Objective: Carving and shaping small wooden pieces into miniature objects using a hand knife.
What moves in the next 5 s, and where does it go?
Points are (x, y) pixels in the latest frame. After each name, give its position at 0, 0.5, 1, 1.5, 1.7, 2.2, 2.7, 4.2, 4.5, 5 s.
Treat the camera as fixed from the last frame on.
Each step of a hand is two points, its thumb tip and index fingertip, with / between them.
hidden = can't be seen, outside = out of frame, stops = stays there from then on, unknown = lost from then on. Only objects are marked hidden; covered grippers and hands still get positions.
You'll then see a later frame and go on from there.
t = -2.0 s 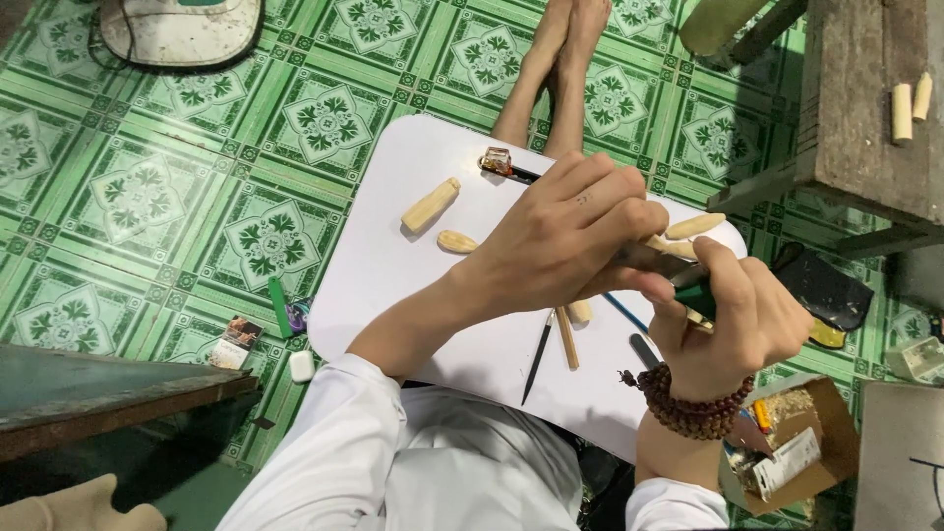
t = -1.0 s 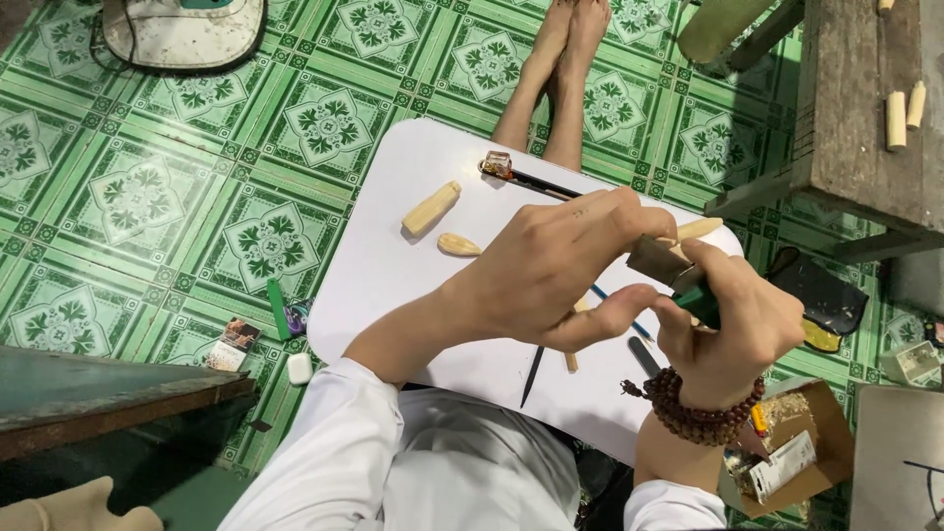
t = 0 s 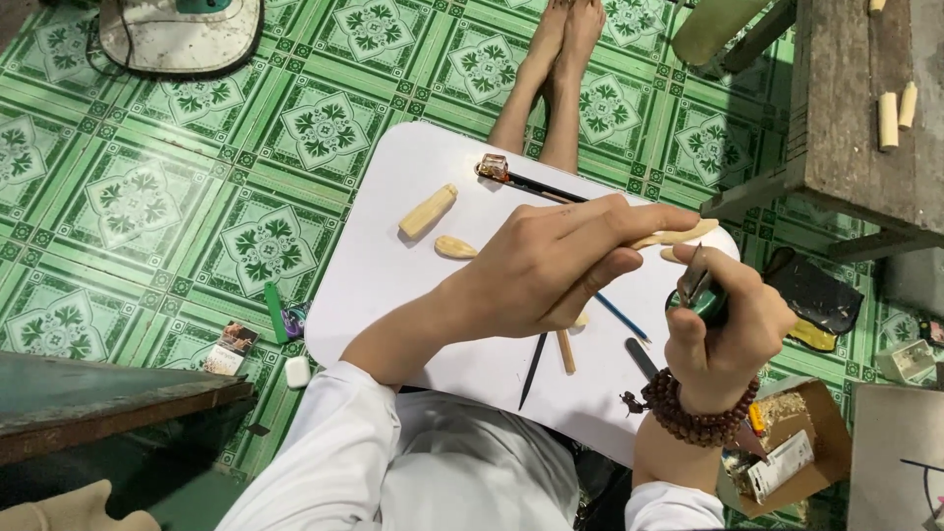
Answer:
green-handled carving knife: (696, 295) (674, 294) (676, 286) (711, 313) (689, 311) (685, 302) (684, 297) (682, 282) (682, 282) (718, 278)
small slender wooden piece: (658, 237) (658, 255) (651, 261) (644, 267) (666, 263) (674, 250) (681, 260) (673, 241) (674, 245) (640, 250)
left hand: (643, 260)/(679, 223) (650, 301)/(677, 249) (656, 279)/(663, 250) (637, 286)/(653, 262) (651, 311)/(678, 252) (654, 317)/(687, 234) (659, 308)/(701, 235) (652, 294)/(690, 222) (645, 288)/(683, 231) (656, 276)/(663, 240)
right hand: (682, 312)/(686, 253) (642, 292)/(679, 250) (668, 269)/(704, 245) (711, 322)/(712, 248) (680, 319)/(669, 269) (659, 301)/(672, 270) (664, 296)/(690, 259) (659, 277)/(686, 241) (660, 275)/(694, 237) (696, 266)/(728, 225)

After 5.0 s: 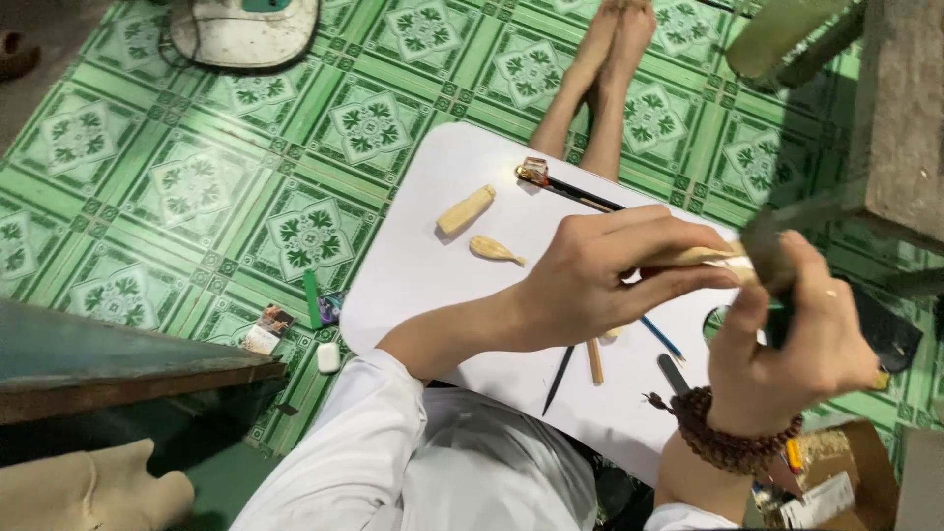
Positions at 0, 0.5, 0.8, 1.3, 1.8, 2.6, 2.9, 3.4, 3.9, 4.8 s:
green-handled carving knife: (777, 291) (791, 304) (728, 288) (706, 294) (803, 293) (707, 290) (836, 301) (710, 302) (705, 302) (701, 318)
small slender wooden piece: (693, 257) (682, 226) (669, 237) (709, 259) (664, 260) (691, 250) (676, 265) (705, 250) (695, 249) (679, 273)
left hand: (709, 285)/(721, 247) (675, 243)/(693, 231) (677, 283)/(731, 225) (682, 306)/(713, 274) (698, 293)/(722, 240) (682, 294)/(690, 264) (686, 308)/(689, 268) (696, 311)/(716, 239) (699, 294)/(691, 234) (690, 332)/(687, 262)
right hand: (754, 277)/(792, 236) (737, 289)/(786, 236) (698, 302)/(732, 258) (685, 299)/(724, 268) (756, 284)/(804, 262) (683, 283)/(731, 251) (782, 293)/(828, 257) (683, 306)/(722, 267) (680, 300)/(722, 262) (669, 325)/(702, 279)

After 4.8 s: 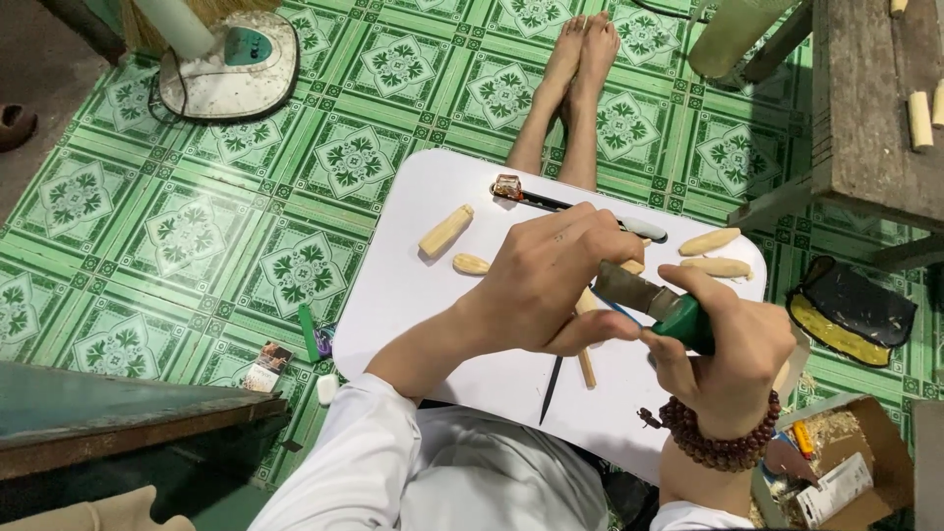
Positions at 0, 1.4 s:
green-handled carving knife: (673, 311) (698, 296)
small slender wooden piece: (628, 267) (656, 238)
left hand: (643, 322)/(636, 257) (627, 277)/(659, 226)
right hand: (642, 321)/(670, 274) (664, 304)/(708, 249)

